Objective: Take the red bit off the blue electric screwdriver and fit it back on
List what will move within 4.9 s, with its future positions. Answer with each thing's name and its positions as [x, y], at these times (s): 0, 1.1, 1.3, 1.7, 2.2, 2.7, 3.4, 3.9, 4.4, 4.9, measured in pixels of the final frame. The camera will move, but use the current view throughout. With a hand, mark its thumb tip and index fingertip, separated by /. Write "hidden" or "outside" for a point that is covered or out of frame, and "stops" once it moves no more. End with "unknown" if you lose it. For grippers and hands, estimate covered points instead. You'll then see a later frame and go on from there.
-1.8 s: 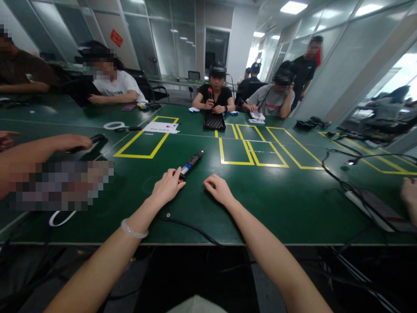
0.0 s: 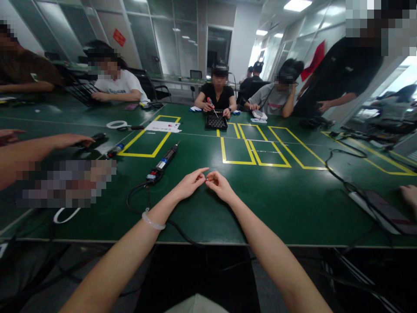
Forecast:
blue and black electric screwdriver: [163, 163] [177, 161] [191, 164] [206, 169] [206, 168] [206, 167] [166, 160] [159, 159] stops
left hand: [206, 179]/[210, 170] [176, 178]/[173, 165] [189, 183]/[187, 166] [203, 189]/[204, 172] [204, 185]/[204, 172] [202, 183]/[201, 171] [166, 173]/[160, 164] [160, 174]/[156, 169] [192, 167]/[194, 169] [207, 179]/[209, 175]
right hand: [206, 183]/[208, 179] [207, 184]/[208, 183] [207, 184]/[207, 182] [206, 187]/[205, 186] [204, 185]/[203, 187] [205, 185]/[203, 185] [207, 184]/[206, 186] [207, 184]/[205, 186] [207, 180]/[206, 181] [205, 182]/[207, 180]

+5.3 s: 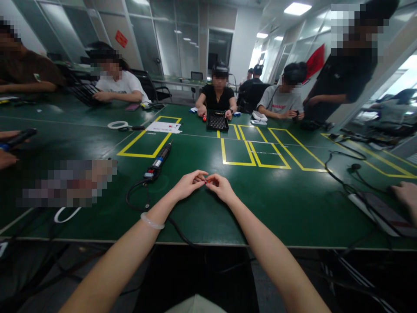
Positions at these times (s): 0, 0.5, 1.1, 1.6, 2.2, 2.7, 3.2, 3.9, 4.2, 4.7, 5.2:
blue and black electric screwdriver: [158, 162] [160, 160] [189, 164] [206, 170] [206, 169] [189, 162] [168, 160] stops
left hand: [205, 183]/[208, 176] [163, 173]/[156, 163] [187, 180]/[186, 167] [201, 189]/[203, 173] [202, 184]/[202, 172] [185, 177]/[183, 166] [167, 173]/[162, 165] [200, 176]/[204, 174] [205, 179]/[208, 173] [200, 179]/[204, 172] [166, 178]/[162, 167]

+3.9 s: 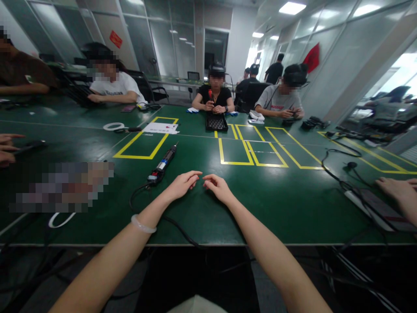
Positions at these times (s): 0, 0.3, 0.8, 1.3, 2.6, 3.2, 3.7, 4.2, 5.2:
blue and black electric screwdriver: [163, 164] [163, 164] [163, 164] [164, 163] [205, 169] [177, 163] [159, 162] stops
left hand: [198, 177]/[202, 175] [203, 179]/[207, 173] [198, 180]/[202, 172] [164, 179]/[160, 168] [202, 185]/[201, 172] [175, 178]/[171, 167] [160, 176]/[153, 171] [190, 172]/[193, 176] [201, 183]/[205, 172]

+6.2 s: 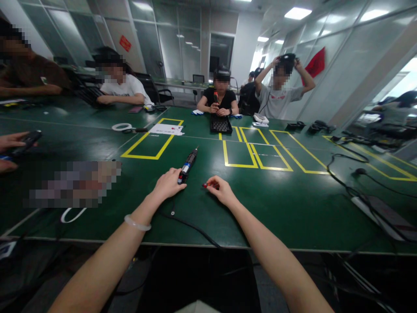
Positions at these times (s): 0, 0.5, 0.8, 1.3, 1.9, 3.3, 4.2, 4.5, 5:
blue and black electric screwdriver: [188, 165] [207, 171] [207, 172] [208, 170] [177, 165] [163, 165] [164, 164] [170, 164] [203, 169]
left hand: [185, 184]/[182, 172] [202, 191]/[202, 177] [203, 192]/[204, 178] [205, 187]/[203, 176] [175, 179]/[170, 170] [209, 181]/[209, 178] [163, 181]/[155, 168] [170, 182]/[164, 170] [201, 188]/[198, 175]

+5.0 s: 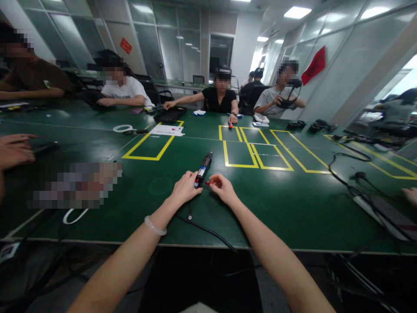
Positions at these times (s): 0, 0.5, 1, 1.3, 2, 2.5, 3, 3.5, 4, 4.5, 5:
blue and black electric screwdriver: [203, 170] [207, 171] [207, 171] [207, 171] [167, 165] [164, 164] [164, 165] [164, 165] [164, 165] [180, 165] [208, 171]
left hand: [201, 189]/[199, 175] [204, 190]/[204, 176] [207, 188]/[205, 177] [205, 186]/[203, 175] [166, 178]/[161, 169] [164, 178]/[161, 176] [209, 178]/[211, 177] [210, 183]/[208, 182] [173, 175]/[165, 163] [181, 183]/[176, 173] [205, 190]/[205, 179]

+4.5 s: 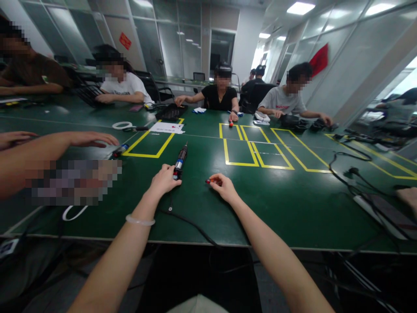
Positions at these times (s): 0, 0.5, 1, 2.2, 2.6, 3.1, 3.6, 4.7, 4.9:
blue and black electric screwdriver: [180, 163] [208, 169] [209, 170] [175, 162] [160, 161] stops
left hand: [181, 181]/[176, 171] [205, 188]/[205, 176] [205, 189]/[205, 177] [173, 176]/[167, 167] [161, 174]/[154, 170] [158, 174]/[154, 173] [209, 175]/[212, 174] [174, 169]/[165, 157] [161, 176]/[151, 166]

